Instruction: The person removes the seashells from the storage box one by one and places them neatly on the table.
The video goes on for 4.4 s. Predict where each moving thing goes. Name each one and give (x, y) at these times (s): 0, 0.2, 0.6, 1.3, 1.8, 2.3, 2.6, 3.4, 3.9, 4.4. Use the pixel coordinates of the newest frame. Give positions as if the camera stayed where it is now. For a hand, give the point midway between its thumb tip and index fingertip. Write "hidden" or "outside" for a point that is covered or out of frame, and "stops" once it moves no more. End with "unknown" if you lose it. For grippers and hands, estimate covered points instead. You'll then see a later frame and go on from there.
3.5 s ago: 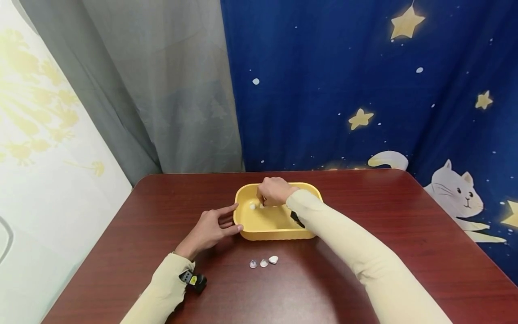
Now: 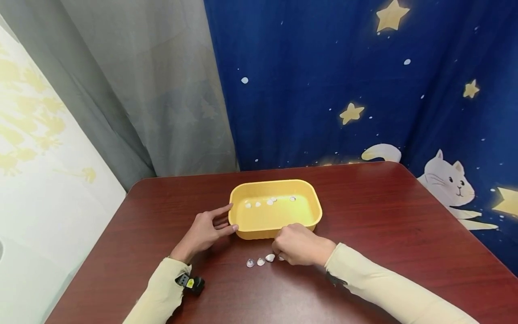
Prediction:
right hand: (279, 256) (279, 256) (278, 257) (277, 247) (274, 231) (270, 215) (269, 202) stops

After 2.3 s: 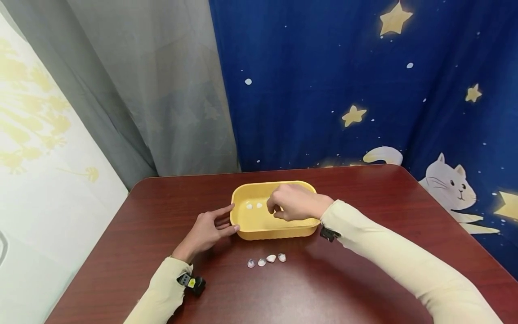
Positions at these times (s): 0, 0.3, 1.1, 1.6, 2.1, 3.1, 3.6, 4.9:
right hand: (272, 216) (271, 203) (269, 198) (269, 200) (270, 200) (271, 200) (271, 196) (276, 214)

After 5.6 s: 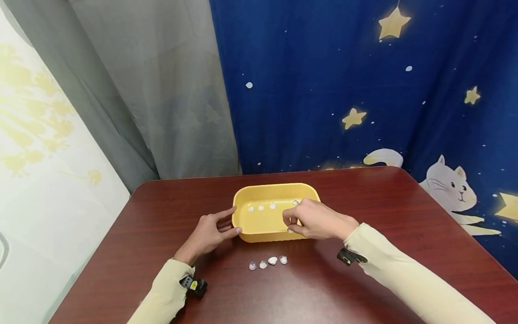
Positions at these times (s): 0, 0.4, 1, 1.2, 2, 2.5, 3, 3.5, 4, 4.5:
small cream seashell: (290, 230) (294, 237) (295, 246) (296, 249) (296, 259) stops
right hand: (286, 230) (289, 235) (291, 244) (293, 249) (294, 257) (294, 257) (293, 257) (292, 255) (293, 253) (292, 248)

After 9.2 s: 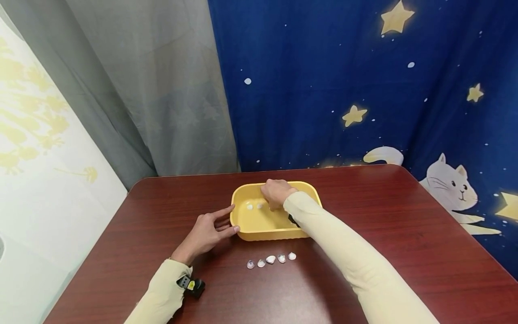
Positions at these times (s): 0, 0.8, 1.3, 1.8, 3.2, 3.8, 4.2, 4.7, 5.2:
round white seashell: hidden hidden hidden hidden (289, 223) (288, 232) (289, 237) (291, 243) (292, 257)
right hand: (268, 205) (270, 207) (272, 207) (276, 205) (285, 222) (287, 234) (288, 239) (289, 247) (292, 260)

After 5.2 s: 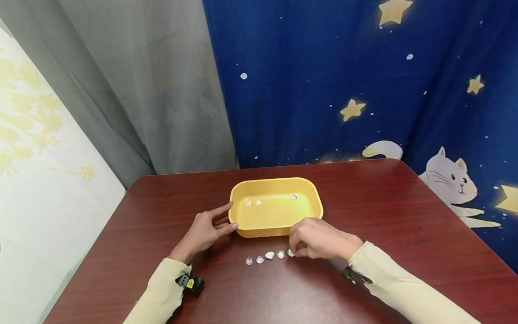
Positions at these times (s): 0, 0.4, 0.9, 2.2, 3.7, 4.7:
round white seashell: (291, 253) (293, 262) stops
right hand: (290, 256) (292, 263) (295, 263) (290, 231) (295, 198) (290, 202)

